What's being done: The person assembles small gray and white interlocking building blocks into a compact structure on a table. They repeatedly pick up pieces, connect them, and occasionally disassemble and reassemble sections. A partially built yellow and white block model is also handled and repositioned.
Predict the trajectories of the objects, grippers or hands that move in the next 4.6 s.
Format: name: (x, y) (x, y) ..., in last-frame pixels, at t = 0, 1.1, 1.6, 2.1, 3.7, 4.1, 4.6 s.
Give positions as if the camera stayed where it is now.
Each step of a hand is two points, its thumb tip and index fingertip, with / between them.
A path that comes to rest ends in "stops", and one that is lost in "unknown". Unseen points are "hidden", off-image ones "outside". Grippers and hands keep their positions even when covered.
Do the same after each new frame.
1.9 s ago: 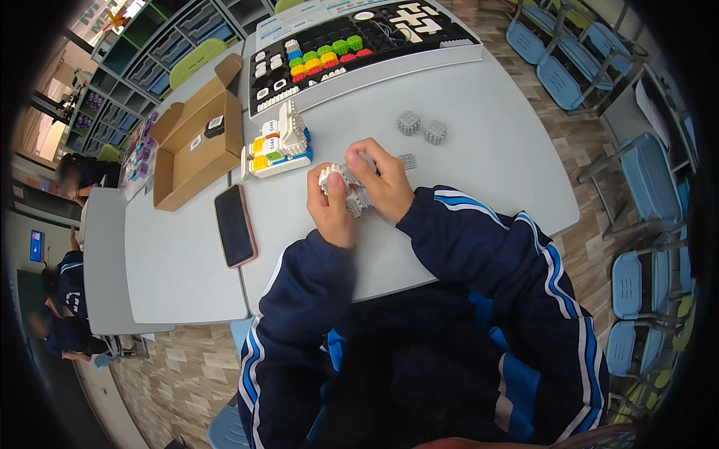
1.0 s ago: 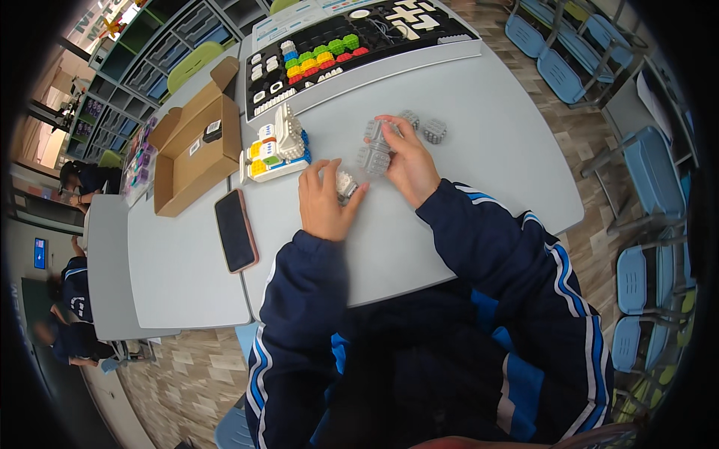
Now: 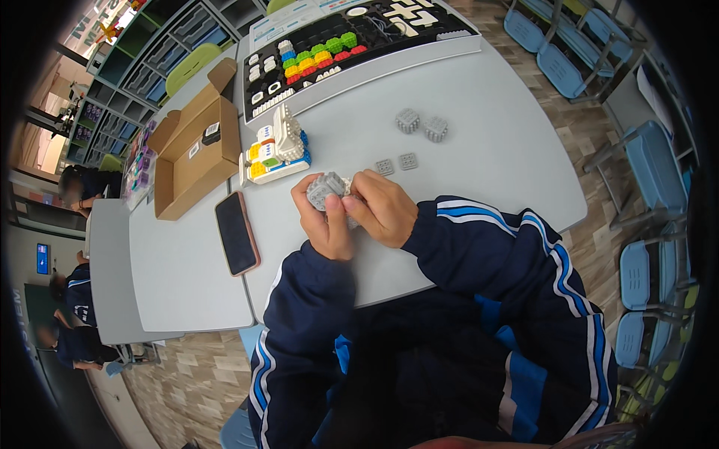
gray studded block: (326, 191) (326, 190) (322, 194) (335, 190) (334, 191) (352, 189) (360, 197)
gray studded block: hidden (348, 213) (342, 216) (356, 213) (331, 214) (346, 209) (353, 216)
flat gray square plate: hidden (336, 182) (349, 160) (362, 140) stops
left hand: (329, 195)/(320, 174) (325, 195)/(317, 174) (316, 200)/(314, 174) (341, 194)/(328, 171) (343, 198)/(319, 168) (361, 199)/(337, 170) (374, 207)/(357, 176)
right hand: (346, 203)/(360, 199) (353, 189)/(356, 198) (371, 150)/(382, 154) (346, 189)/(352, 190) (373, 162)/(371, 135) (608, 160)/(636, 113) unknown

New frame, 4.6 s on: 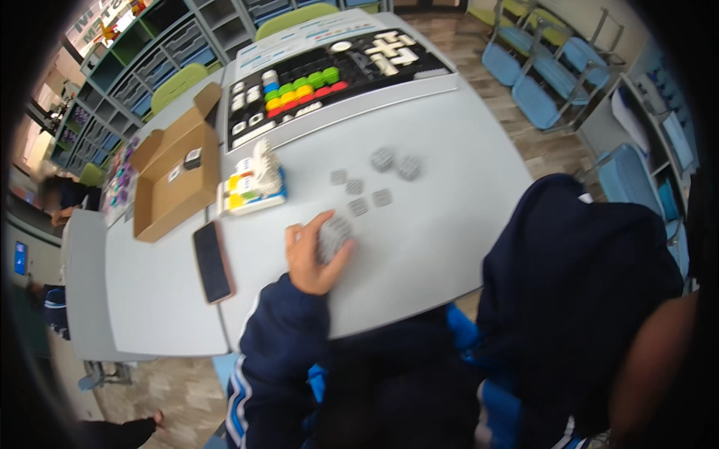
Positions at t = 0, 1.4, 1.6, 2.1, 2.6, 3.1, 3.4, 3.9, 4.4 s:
gray studded block: (335, 233) (354, 219) (376, 238) (379, 257) (385, 226) (367, 199) stops
gray studded block: (328, 251) (336, 238) (356, 258) (356, 275) (322, 247) (315, 230) (349, 250) (353, 248) (356, 240)
left hand: (348, 244)/(333, 213) (356, 241)/(344, 204) (363, 258)/(359, 223) (384, 279)/(370, 241) (317, 241)/(327, 215) (322, 237)/(307, 205) (365, 257)/(331, 210) (362, 249)/(346, 211) (360, 241)/(356, 212)

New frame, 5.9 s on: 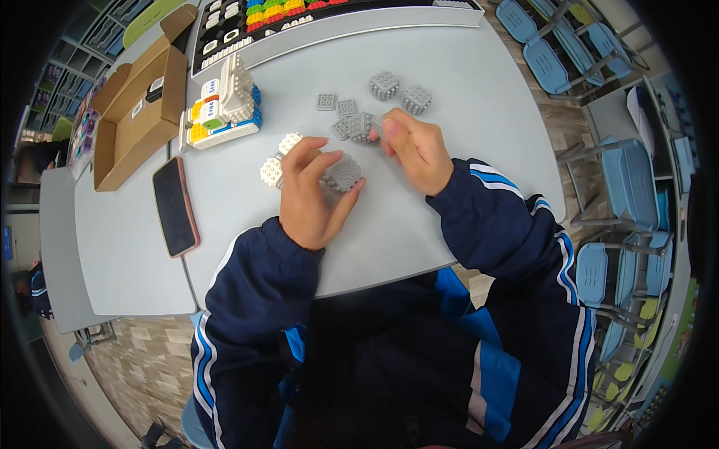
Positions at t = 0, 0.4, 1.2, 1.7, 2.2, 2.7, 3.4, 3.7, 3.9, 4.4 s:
white studded block: (291, 145) (291, 145) (291, 145) (309, 138) (335, 158) (339, 161) (353, 175) stops
white studded block: (273, 172) (273, 172) (287, 167) (295, 165) (317, 186) (327, 189) (332, 180) (330, 176) stops
gray studded block: (361, 128) (368, 123) (359, 76) stops
gray studded block: (342, 174) (351, 142) (349, 121) (353, 99) stops
left hand: (353, 183)/(336, 152) (354, 156)/(353, 124) (317, 155)/(306, 121) (308, 161)/(300, 131) (341, 197)/(335, 154) (341, 186)/(336, 135) (335, 178)/(369, 157) (337, 184)/(366, 149) (338, 184)/(365, 147) (335, 185)/(360, 146)
right hand: (385, 125)/(377, 137) (379, 116)/(383, 84) (367, 147)/(355, 118) (344, 169)/(340, 136) (345, 184)/(357, 160) (349, 182)/(349, 145) (353, 190)/(358, 166) (353, 191)/(358, 166) (354, 189)/(358, 163) (361, 181)/(361, 163)

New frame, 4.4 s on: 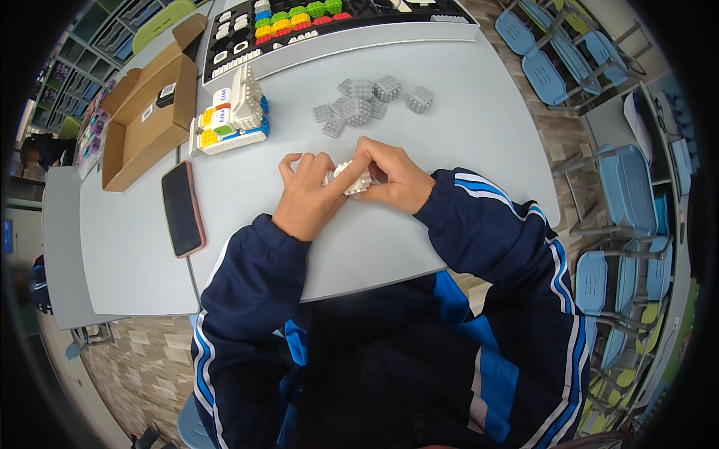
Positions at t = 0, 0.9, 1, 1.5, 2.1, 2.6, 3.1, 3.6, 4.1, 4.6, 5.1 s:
white studded block: (353, 178) (353, 182) (356, 184) (361, 189) (369, 191) (368, 187) stops
white studded block: (331, 178) hidden hidden hidden (353, 214) (352, 213) (351, 214) (350, 210) stops
left hand: (338, 192)/(362, 154) (345, 194)/(332, 138) (347, 194)/(334, 139) (356, 205)/(338, 144) (361, 226)/(342, 143) (360, 228)/(355, 145) (361, 230)/(360, 150) (363, 228)/(358, 148) stops
right hand: (363, 188)/(363, 170) (347, 202)/(349, 161) (345, 204)/(350, 165) (343, 210)/(357, 180) (355, 197)/(369, 187) (358, 183)/(366, 187) (357, 178)/(359, 188) (355, 172)/(359, 187) (353, 167)/(356, 185) stops

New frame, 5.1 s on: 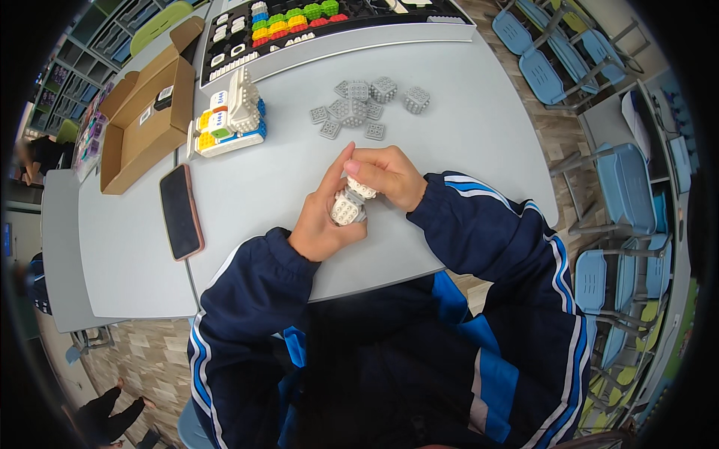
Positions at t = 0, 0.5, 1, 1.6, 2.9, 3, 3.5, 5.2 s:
white studded block: (361, 185) (361, 185) (362, 185) (362, 185) (362, 189) (363, 189) (372, 169) (360, 183)
flat gray square plate: hidden hidden hidden hidden hidden hidden (364, 179) (346, 180)
left hand: (360, 225)/(350, 147) (360, 224)/(348, 145) (361, 224)/(350, 147) (361, 223)/(350, 146) (361, 229)/(351, 149) (361, 230)/(352, 150) (367, 204)/(358, 177) (347, 185)/(355, 193)
right hand: (348, 166)/(351, 187) (347, 165)/(352, 187) (347, 166)/(355, 188) (349, 166)/(352, 187) (349, 167)/(353, 191) (354, 160)/(356, 187) (368, 146)/(366, 168) (355, 168)/(343, 174)

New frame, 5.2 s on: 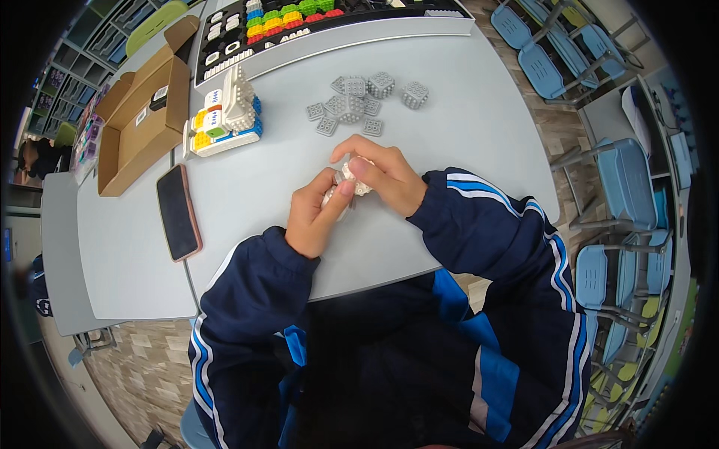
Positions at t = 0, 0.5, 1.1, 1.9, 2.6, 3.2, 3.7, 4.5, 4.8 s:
white studded block: (357, 176) (356, 182) (373, 130) (337, 132) stops
white studded block: (333, 199) (347, 206) (325, 179) (323, 176) (338, 193) (337, 197) (339, 202) (341, 197) (341, 195)
flat gray square plate: (343, 174) (341, 177) (331, 157) (336, 155) stops
left hand: (344, 179)/(353, 187) (344, 181)/(346, 194) (320, 158)/(324, 170) (324, 169)/(325, 139) (350, 188)/(341, 157) (356, 199)/(343, 161) (356, 201)/(344, 165) (357, 207)/(344, 172) (353, 191)/(340, 160)
right hand: (352, 162)/(340, 167) (356, 160)/(344, 173) (369, 123)/(362, 117) (341, 186)/(339, 162) (359, 205)/(346, 185) (363, 208)/(354, 199) (364, 211)/(352, 201) (367, 213)/(354, 203) (364, 203)/(355, 189)

